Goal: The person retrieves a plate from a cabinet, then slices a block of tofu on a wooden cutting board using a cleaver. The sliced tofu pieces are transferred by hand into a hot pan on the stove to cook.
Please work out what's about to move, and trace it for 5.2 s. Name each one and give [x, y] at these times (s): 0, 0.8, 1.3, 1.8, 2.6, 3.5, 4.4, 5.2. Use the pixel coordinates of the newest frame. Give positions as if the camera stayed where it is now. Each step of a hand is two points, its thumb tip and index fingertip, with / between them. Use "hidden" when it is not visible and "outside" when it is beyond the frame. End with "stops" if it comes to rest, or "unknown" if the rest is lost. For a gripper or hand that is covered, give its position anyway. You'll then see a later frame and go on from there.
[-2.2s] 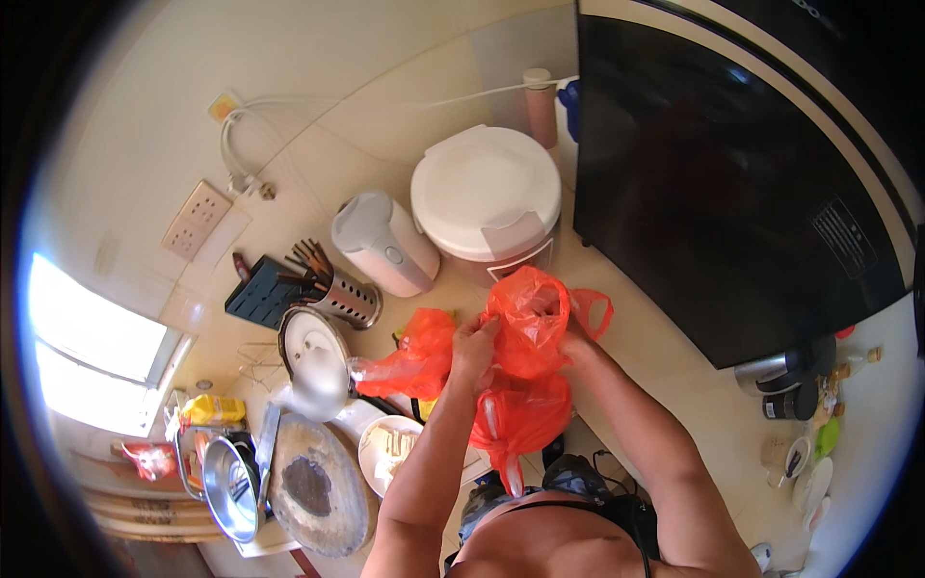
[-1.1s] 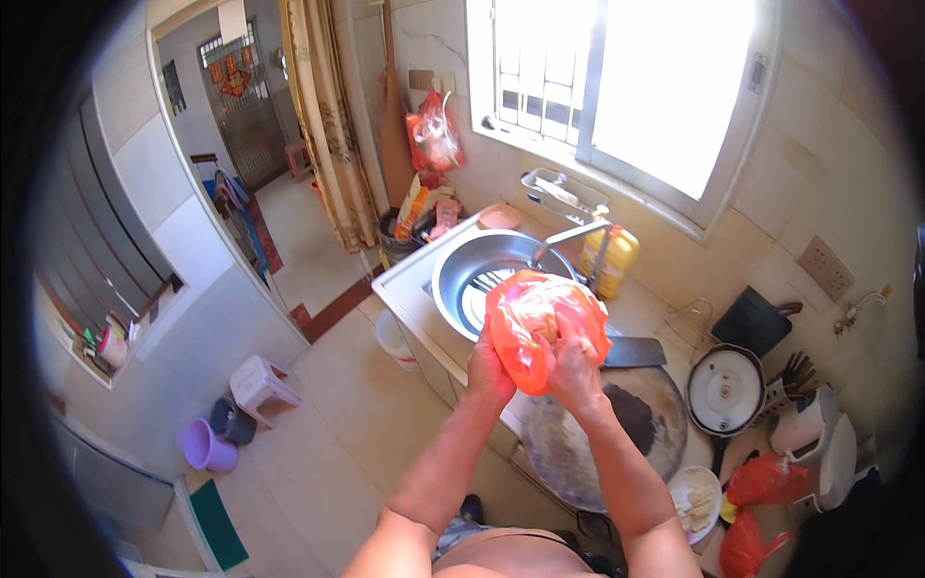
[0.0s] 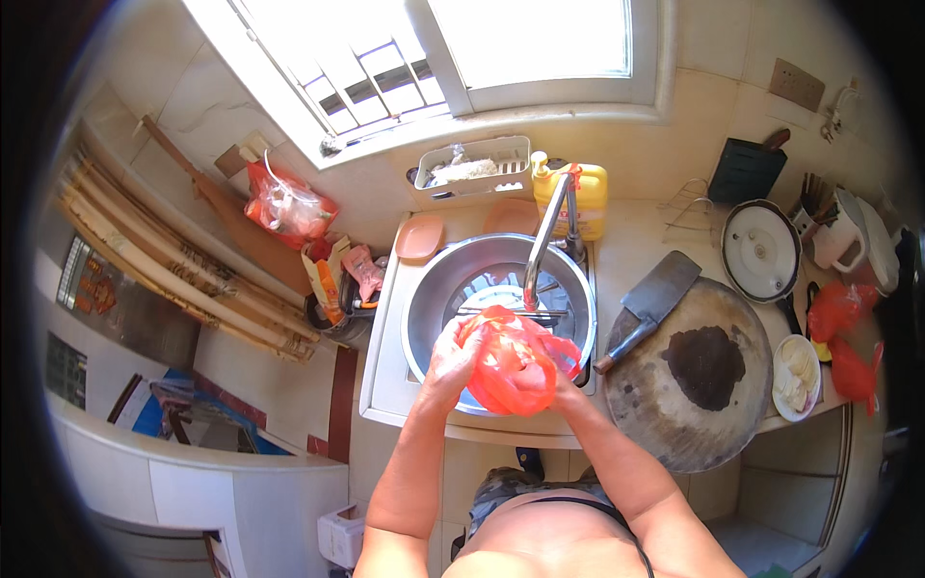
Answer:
red plastic bag: [515, 361] [486, 337] [539, 331] [478, 336] stops
clear plastic bag: hidden [487, 343] [504, 328] [491, 331] [454, 300] [455, 302] [514, 255] [492, 268]
white tofu block: hidden [496, 368] [510, 353] [504, 345] [500, 373] [546, 348] [532, 339] [564, 337]
left hand: [483, 330]/[483, 319] [435, 336]/[439, 320] [492, 361]/[478, 346] [459, 348]/[449, 336] [431, 277]/[417, 265] [481, 276]/[473, 271] [526, 230]/[525, 219] [553, 305]/[581, 311]
right hand: [509, 363]/[508, 336] [490, 346]/[486, 335] [508, 322]/[512, 312] [526, 308]/[520, 295] [519, 326]/[479, 329] [590, 312]/[528, 314] [569, 303]/[519, 300] [575, 322]/[587, 305]

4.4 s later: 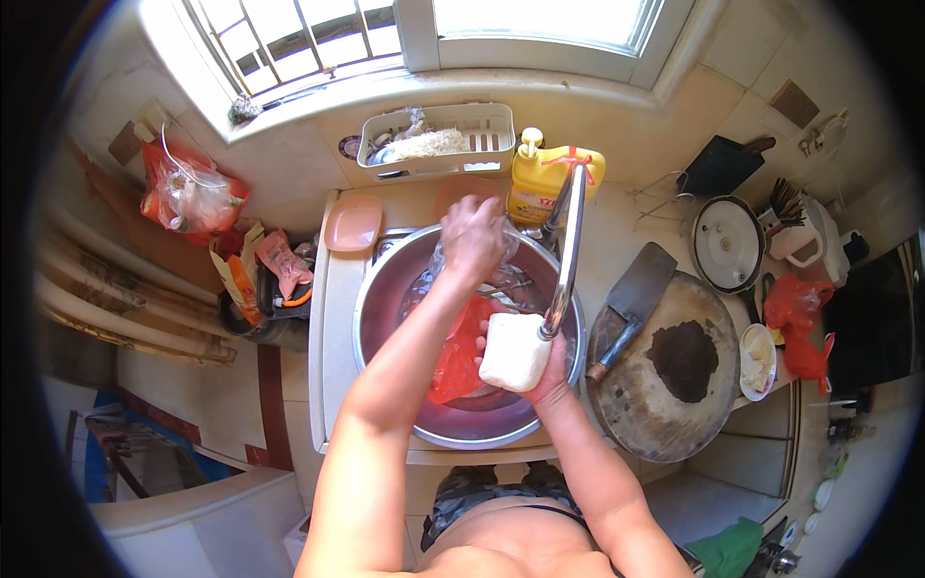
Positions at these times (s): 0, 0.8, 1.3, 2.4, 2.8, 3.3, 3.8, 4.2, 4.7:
clear plastic bag: [488, 251] [470, 265] stops
white tofu block: [515, 351] [542, 341] [519, 347] [516, 343] [538, 346] [540, 352] [533, 359] [523, 369] [514, 391]
left hand: [497, 218]/[493, 204] [527, 304]/[560, 311] [504, 320]/[518, 316] [471, 312]/[500, 315] [504, 316]/[524, 320] [507, 239]/[499, 206] [460, 278]/[455, 255] [485, 361]/[501, 361] [461, 360]/[517, 348]
right hand: [556, 308]/[494, 304] [560, 326]/[566, 303] [545, 332]/[535, 320] [539, 326]/[515, 318] [557, 328]/[541, 320] [561, 333]/[544, 326] [560, 336]/[532, 334] [537, 354]/[528, 343] [528, 434]/[523, 389]

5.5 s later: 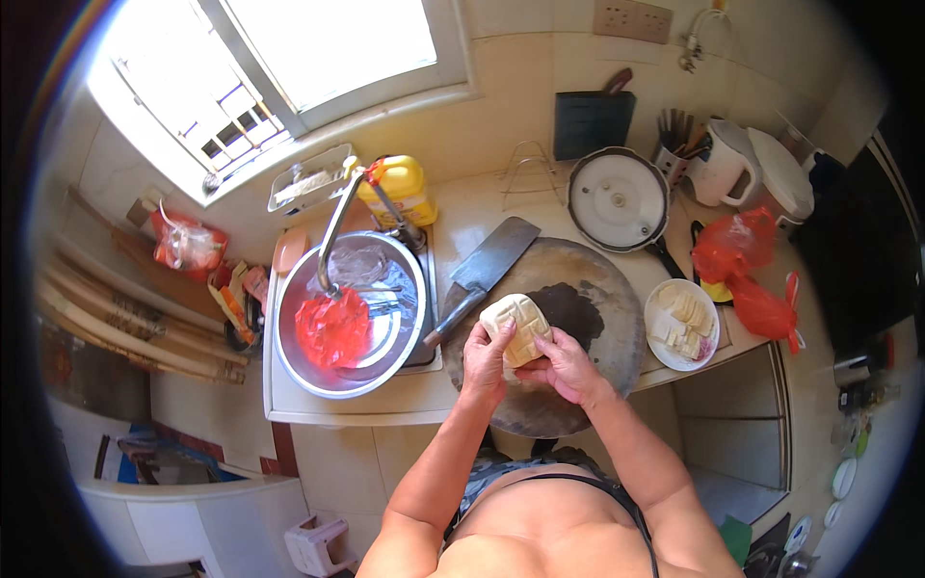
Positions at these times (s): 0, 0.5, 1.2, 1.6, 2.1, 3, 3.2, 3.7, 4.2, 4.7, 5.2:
white tofu block: [516, 328] [543, 337] [542, 339] [541, 338] [540, 338] [539, 335] [539, 335] [538, 337] [543, 336] [545, 339] [551, 337]
steel cleaver: [490, 263] [490, 263] [492, 259] [495, 301] [541, 346] [543, 336] [545, 315] [547, 314] [531, 375] [442, 378] [489, 275]
left hand: [508, 322]/[503, 309] [527, 341]/[529, 343] [464, 317]/[464, 284] [481, 402]/[475, 378] [530, 445]/[515, 410] [537, 438]/[521, 404] [543, 409]/[526, 377] [542, 401]/[531, 374] [513, 479]/[502, 446] [430, 478]/[424, 454] [465, 343]/[473, 308]
right hand: [536, 332]/[524, 332] [551, 329]/[553, 324] [572, 338]/[579, 321] [562, 331]/[573, 317] [555, 329]/[566, 317] [555, 326]/[561, 316] [555, 326]/[561, 316] [556, 325]/[563, 315] [557, 328]/[566, 315] [568, 335]/[592, 314] [569, 333]/[577, 338]

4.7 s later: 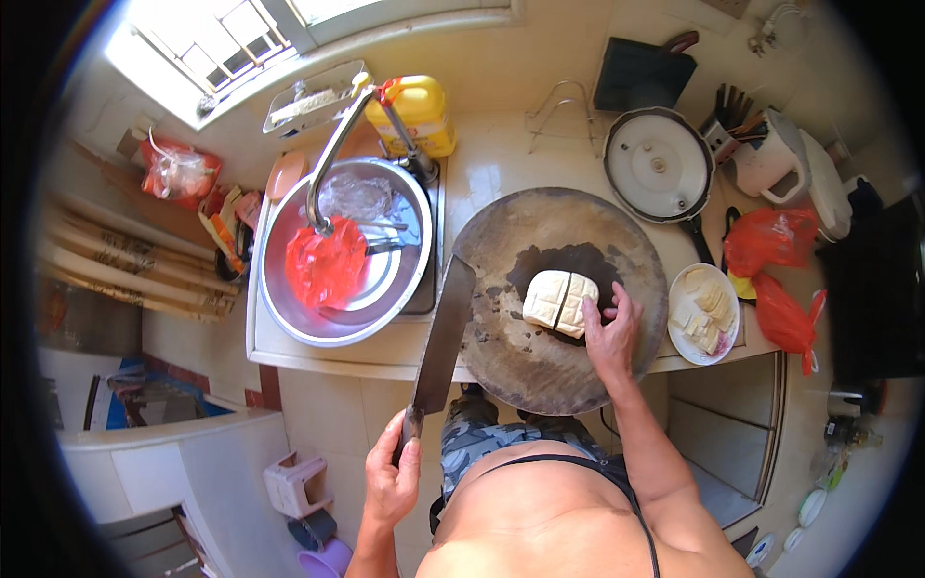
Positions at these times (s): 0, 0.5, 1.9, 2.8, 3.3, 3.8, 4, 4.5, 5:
white tofu block: [559, 303] [565, 301] [513, 343] [581, 312] [578, 314] [572, 314] [571, 313] [571, 309] [566, 305]
steel cleaver: [442, 338] [508, 223] [506, 225] [506, 225] [506, 225] [506, 225] [506, 225] [503, 224] [553, 325]
left hand: [417, 448]/[413, 420] [471, 296]/[484, 257] [500, 316]/[503, 308] [600, 290]/[603, 291] [525, 310]/[510, 302] [563, 331]/[542, 316] [509, 311]/[493, 283] [484, 284]/[476, 251] [494, 402]/[501, 365]
right hand: [586, 303]/[614, 284] [586, 301]/[592, 306] [517, 367]/[528, 327] [557, 333]/[600, 306] [595, 333]/[621, 312] [591, 301]/[598, 290] [592, 301]/[604, 285] [576, 305]/[604, 285] [583, 306]/[602, 292]

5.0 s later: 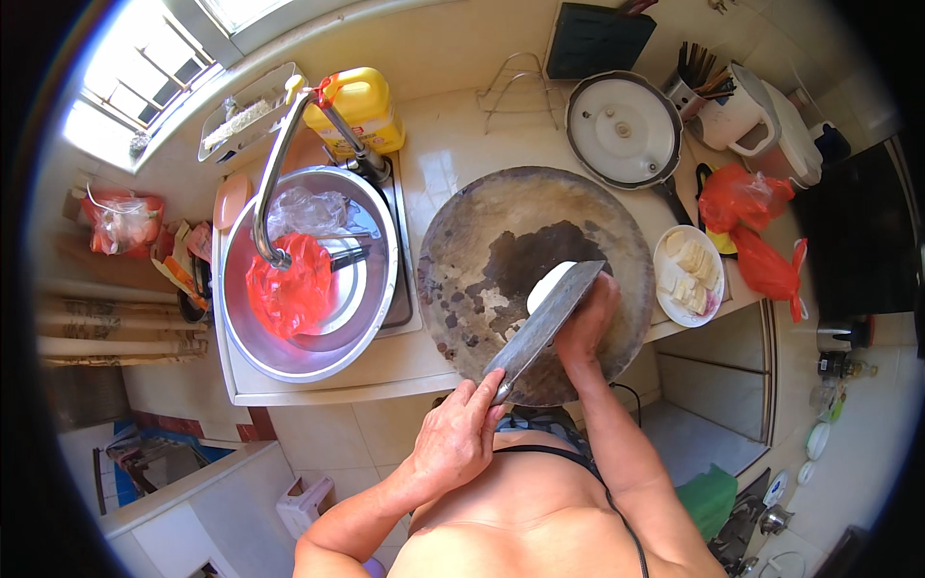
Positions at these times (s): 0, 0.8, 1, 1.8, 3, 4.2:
steel cleaver: [546, 319] [551, 303] [562, 284] [509, 345] [550, 322] [566, 289]
left hand: [499, 409]/[499, 370] [500, 394]/[502, 356] [520, 367]/[521, 334] [456, 424]/[460, 391] [498, 419]/[501, 381] [527, 365]/[527, 338]

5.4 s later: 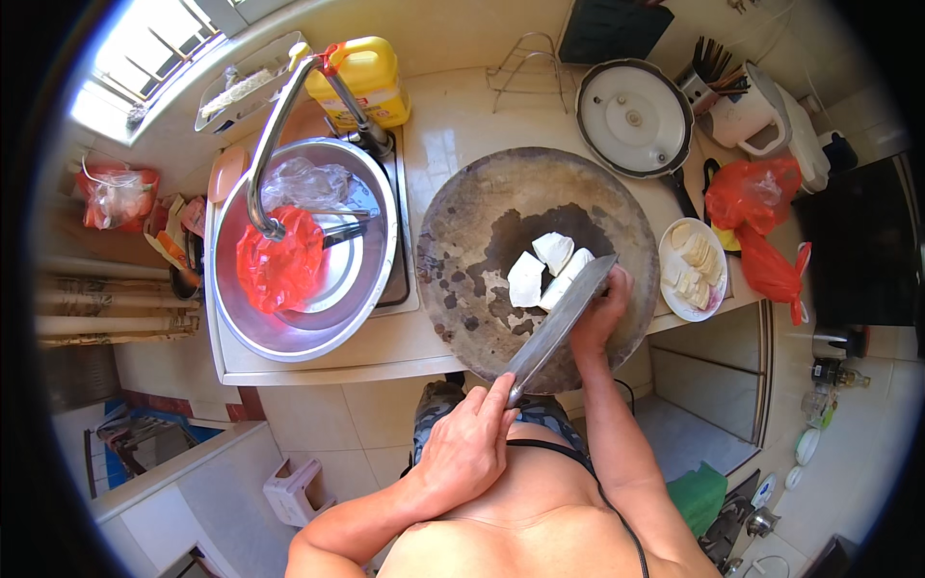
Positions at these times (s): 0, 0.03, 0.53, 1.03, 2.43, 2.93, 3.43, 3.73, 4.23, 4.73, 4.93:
steel cleaver: [562, 318] [562, 318] [565, 312] [581, 280] [562, 307] [568, 316] [572, 324] [570, 324] [587, 292] [580, 291] [597, 266]
left hand: [507, 415]/[508, 374] [507, 416]/[507, 375] [512, 409]/[513, 370] [536, 368]/[536, 337] [509, 406]/[509, 369] [509, 417]/[511, 377] [516, 423]/[518, 382] [516, 425]/[517, 384] [541, 377]/[544, 343] [537, 369]/[540, 339] [552, 345]/[555, 317]

